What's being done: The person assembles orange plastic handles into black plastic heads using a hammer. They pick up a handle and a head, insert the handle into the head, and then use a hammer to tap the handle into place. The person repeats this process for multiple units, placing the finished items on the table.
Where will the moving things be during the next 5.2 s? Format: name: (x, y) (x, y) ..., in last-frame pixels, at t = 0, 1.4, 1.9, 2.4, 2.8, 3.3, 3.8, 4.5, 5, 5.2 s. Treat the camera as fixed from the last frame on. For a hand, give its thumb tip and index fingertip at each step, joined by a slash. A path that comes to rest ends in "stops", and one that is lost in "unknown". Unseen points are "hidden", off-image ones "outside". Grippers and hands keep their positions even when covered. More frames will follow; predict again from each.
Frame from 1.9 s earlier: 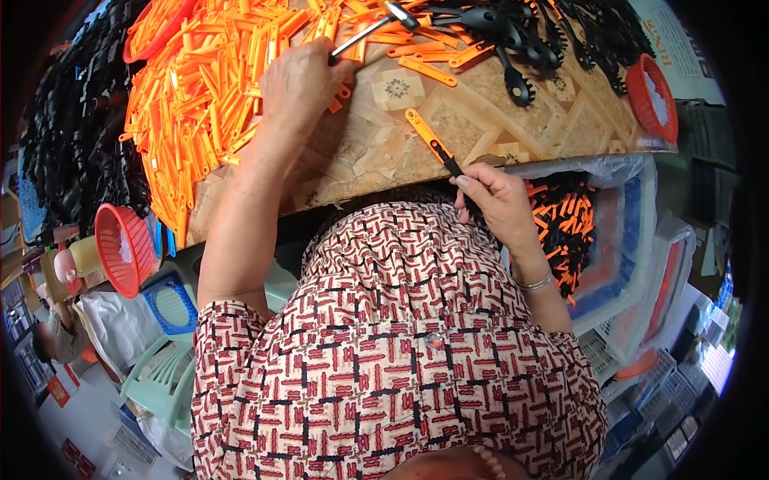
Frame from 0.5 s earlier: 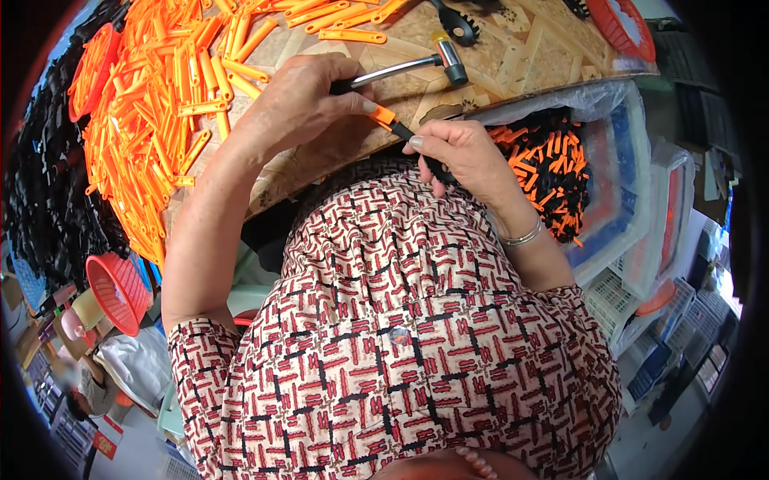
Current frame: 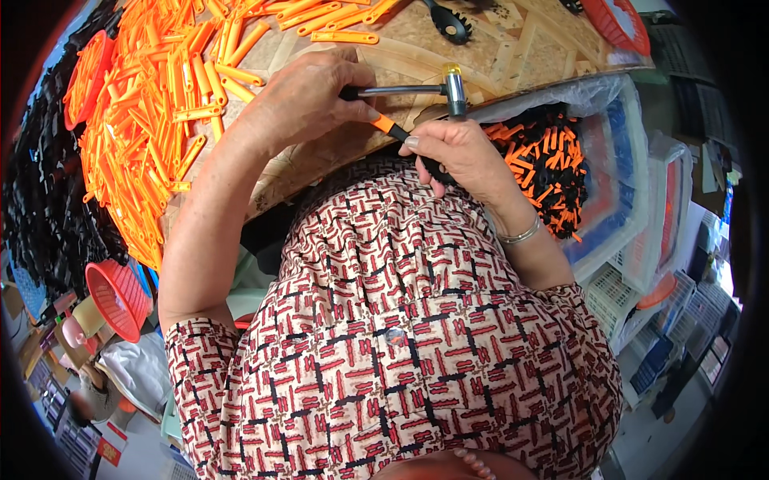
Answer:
small mallet hammer: (390, 90) (325, 126) (226, 105) (216, 59) outside (273, 11) (338, 46) (358, 52) (312, 58) (342, 133)
black pasta server with orange handle: hidden hidden hidden hidden (434, 118) (401, 130) (402, 136) (403, 136) (404, 136) (409, 141)
left hand: (366, 113)/(370, 88) (288, 177)/(299, 140) (237, 148)/(219, 120) (242, 89)/(237, 84) (317, 12)/outside (260, 33)/(253, 16) (358, 91)/(350, 79) (367, 98)/(350, 86) (329, 105)/(324, 82) (324, 181)/(325, 132)
right hand: (408, 139)/(403, 157) (424, 153)/(422, 169) (476, 8)/outside outside (444, 128)/(434, 131) (410, 143)/(399, 149) (403, 146)/(403, 159) (412, 146)/(395, 120) (412, 146)/(401, 120) (412, 152)/(403, 129)

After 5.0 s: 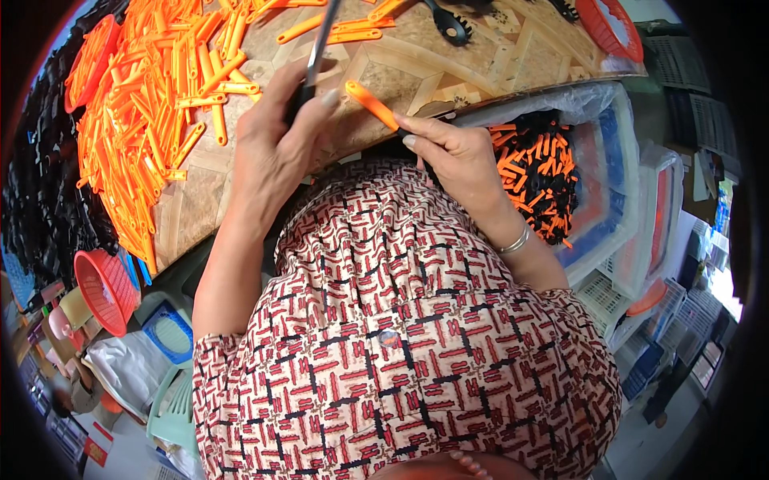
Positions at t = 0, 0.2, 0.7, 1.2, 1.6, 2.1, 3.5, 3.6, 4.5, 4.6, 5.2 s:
small mallet hammer: (318, 50) (343, 126) (356, 138) (263, 96) (269, 89) (220, 81) (382, 49) (376, 41) (349, 76) (316, 85) (353, 136)
black pasta server with orange handle: (402, 133) (407, 139) (406, 137) (462, 148) hidden hidden hidden hidden hidden hidden hidden
orange plastic handle cover: (373, 106) (380, 112) (375, 110) (426, 131) hidden hidden hidden hidden hidden hidden hidden
orange plastic handle cover: hidden hidden hidden hidden hidden hidden (381, 121) (384, 115) (377, 108) stops
left hand: (332, 97)/(329, 75) (323, 172)/(327, 124) (317, 188)/(341, 147) (256, 157)/(245, 112) (264, 140)/(251, 103) (238, 122)/(225, 95) (372, 102)/(368, 83) (372, 98)/(369, 77) (335, 124)/(336, 96) (308, 143)/(315, 106) (317, 187)/(346, 144)
right hand: (411, 143)/(400, 117) (410, 149)/(402, 126) (409, 147)/(410, 110) (467, 157)/(453, 134) (456, 16)/(459, 5) outside (418, 135)/(398, 117) (418, 136)/(399, 117) (403, 126)/(405, 118) (404, 124)/(406, 119) (401, 129)/(413, 120)

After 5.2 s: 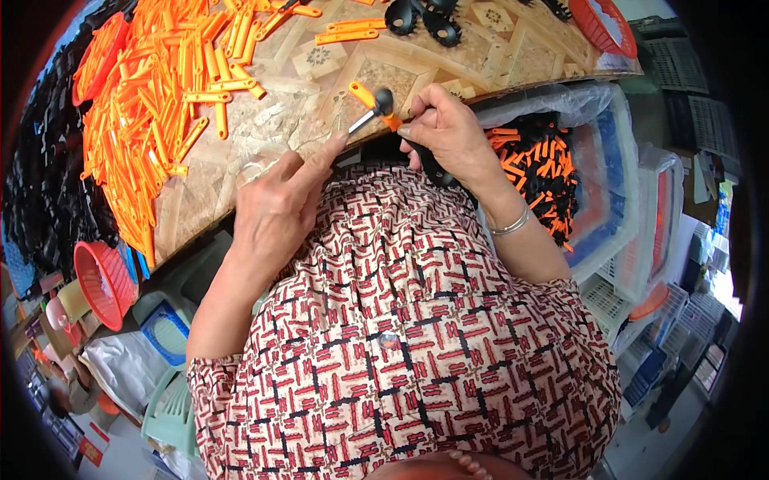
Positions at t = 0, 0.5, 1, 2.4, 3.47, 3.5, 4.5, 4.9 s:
small mallet hammer: (352, 130) (235, 94) (228, 99) (265, 89) (294, 89) (304, 98) (242, 101) (270, 81)
black pasta server with orange handle: (405, 132) (526, 138) hidden hidden hidden hidden hidden hidden
black pasta server with orange handle: hidden outside outside (388, 137) (389, 134) (388, 134) (488, 137) hidden
orange plastic handle cover: (374, 104) (497, 124) hidden hidden hidden hidden hidden hidden
orange plastic handle cover: hidden hidden hidden (310, 99) (360, 110) (360, 110) (460, 116) hidden
left hand: (317, 180)/(345, 137) (242, 138)/(228, 98) (235, 138)/(225, 110) (307, 87)/(300, 82) (295, 122)/(292, 87) (290, 135)/(287, 95) (232, 137)/(225, 106) (266, 112)/(253, 85)
right hand: (400, 125)/(412, 117) (529, 131)/(524, 125) outside (381, 147)/(397, 155) (378, 134)/(385, 157) (379, 135)/(385, 157) (480, 140)/(488, 155) outside

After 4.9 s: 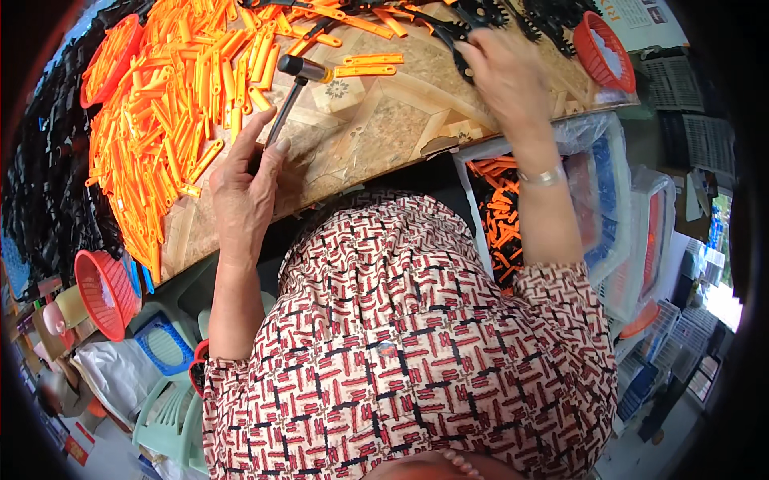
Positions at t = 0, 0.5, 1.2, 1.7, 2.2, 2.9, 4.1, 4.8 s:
small mallet hammer: (285, 113) (310, 64) (361, 64) (361, 83) (363, 98) (346, 115) (267, 144) (309, 61)
black pasta server with orange handle: (443, 36) (448, 43) (416, 160) (395, 171) (399, 175) (396, 173) (519, 180) hidden
orange plastic handle cover: (365, 71) (365, 71) (359, 102) (355, 127) (380, 140) (371, 145) (494, 163) hidden
left hand: (280, 144)/(268, 115) (318, 91)/(305, 84) (342, 83)/(331, 74) (358, 110)/(357, 108) (373, 128)/(367, 131) (341, 149)/(341, 120) (264, 172)/(273, 151) (318, 92)/(308, 80)
right hand: (464, 41)/(478, 42) (454, 50)/(466, 64) (417, 164)/(409, 173) (396, 172)/(389, 184) (395, 170)/(389, 187) (390, 164)/(392, 188) (516, 176)/(518, 173) (432, 43)/(432, 34)

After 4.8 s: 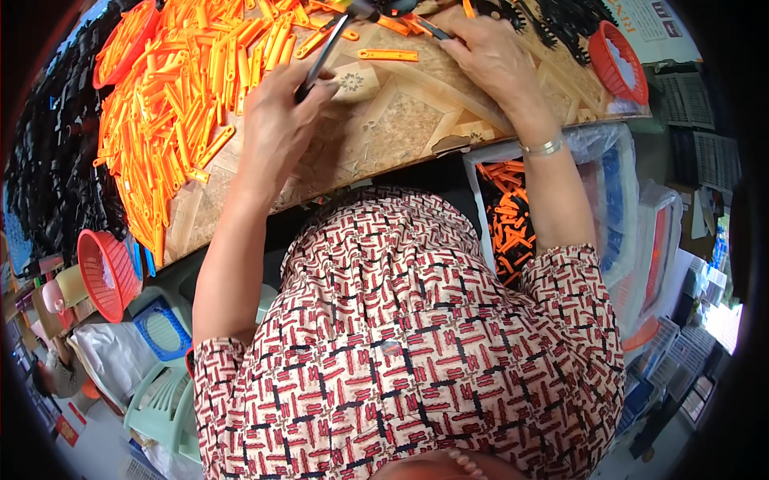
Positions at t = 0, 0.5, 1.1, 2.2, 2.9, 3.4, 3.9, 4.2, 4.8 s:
small mallet hammer: (324, 53) (351, 37) (384, 110) (415, 118) (354, 137) (359, 154) (262, 88) (224, 84) (310, 92)
black pasta server with orange handle: (437, 31) (475, 37) (420, 165) (422, 171) (416, 169) (418, 173) hidden hidden hidden
black pasta server with orange handle: hidden (502, 70) (500, 71) (500, 71) (500, 71) (500, 71) (500, 71) (489, 79) (417, 170)
orange plastic handle cover: (388, 54) (375, 66) (387, 147) (399, 150) (393, 142) (395, 143) hidden hidden hidden
orange plastic handle cover: (277, 98) (277, 98) (277, 98) (277, 98) (277, 98) (277, 98) (277, 98) (277, 98) (307, 109)
left hand: (332, 84)/(322, 71) (355, 63)/(343, 60) (361, 142)/(358, 134) (389, 133)/(389, 117) (321, 188)/(341, 141) (328, 190)/(356, 156) (273, 115)/(267, 96) (244, 108)/(242, 102) (294, 115)/(291, 96)
right hand: (448, 40)/(448, 32) (484, 41)/(480, 31) (426, 170)/(416, 171) (413, 162)/(414, 184) (410, 164)/(404, 181) (411, 165)/(407, 184) (546, 100)/(550, 99) (489, 87)/(501, 88) (417, 180)/(420, 184)

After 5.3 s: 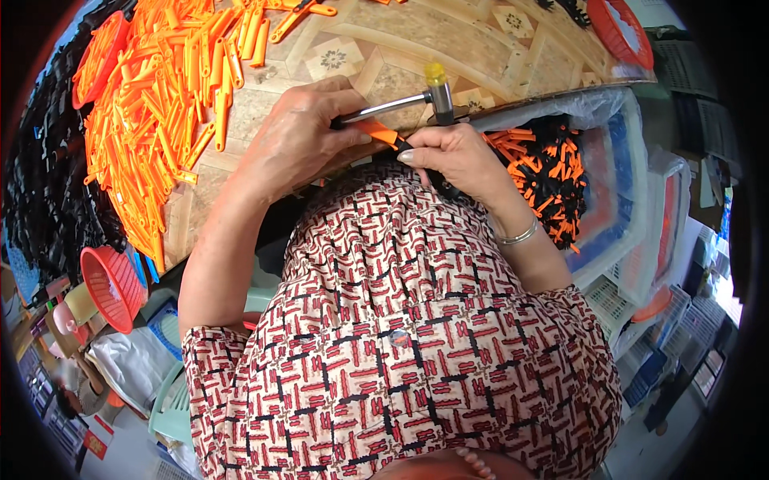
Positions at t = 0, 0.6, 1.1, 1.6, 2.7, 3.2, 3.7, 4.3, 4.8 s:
small mallet hammer: (382, 108) (392, 117) (393, 118) (307, 80) (197, 131) (224, 102) (295, 8) (247, 49) (217, 43)
black pasta server with orange handle: (406, 148) (407, 154) (401, 154) (401, 154) (523, 152) hidden hidden hidden hidden
black pasta server with orange handle: hidden hidden hidden hidden outside outside (436, 30) outside (395, 77)
orange plastic handle cover: (373, 128) (381, 133) (380, 134) (369, 124) (491, 133) hidden hidden hidden hidden
left hand: (362, 137)/(361, 115) (377, 135)/(374, 114) (372, 135)/(374, 111) (311, 129)/(306, 85) (215, 161)/(195, 132) (248, 117)/(247, 104) (295, 30)/(276, 23) (271, 24)/(269, 22) (251, 60)/(244, 63)
right hand: (402, 156)/(410, 168) (400, 147)/(401, 165) (398, 140)/(399, 161) (394, 146)/(393, 166) (519, 151)/(520, 153) outside (440, 52)/(434, 36) (426, 13)/outside (407, 90)/(400, 78)

